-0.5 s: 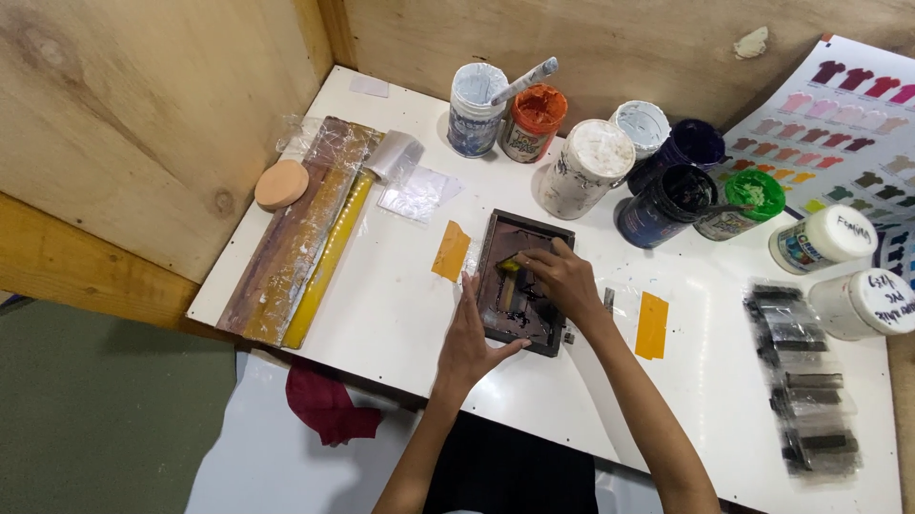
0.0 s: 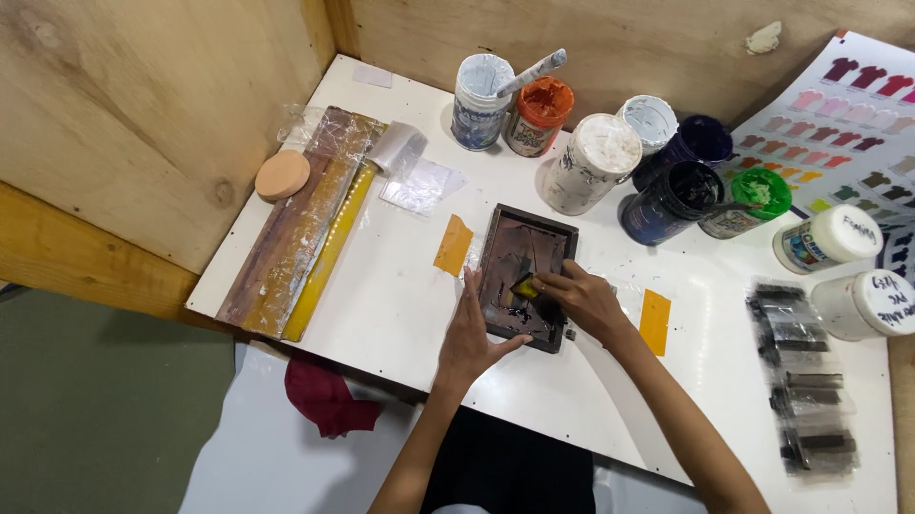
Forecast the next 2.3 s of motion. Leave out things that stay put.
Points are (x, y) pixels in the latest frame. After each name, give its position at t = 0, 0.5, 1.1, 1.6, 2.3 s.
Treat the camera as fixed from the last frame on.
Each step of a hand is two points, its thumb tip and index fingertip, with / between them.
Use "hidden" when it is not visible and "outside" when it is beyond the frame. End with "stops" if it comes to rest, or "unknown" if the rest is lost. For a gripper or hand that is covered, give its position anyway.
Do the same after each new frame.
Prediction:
small yellow squeegee: (526, 287) (507, 287) (517, 294) (507, 294) (509, 309)
right hand: (553, 281)/(536, 285) (534, 278)/(517, 285) (531, 296)/(525, 292) (522, 299)/(517, 291) (521, 314)/(519, 308)

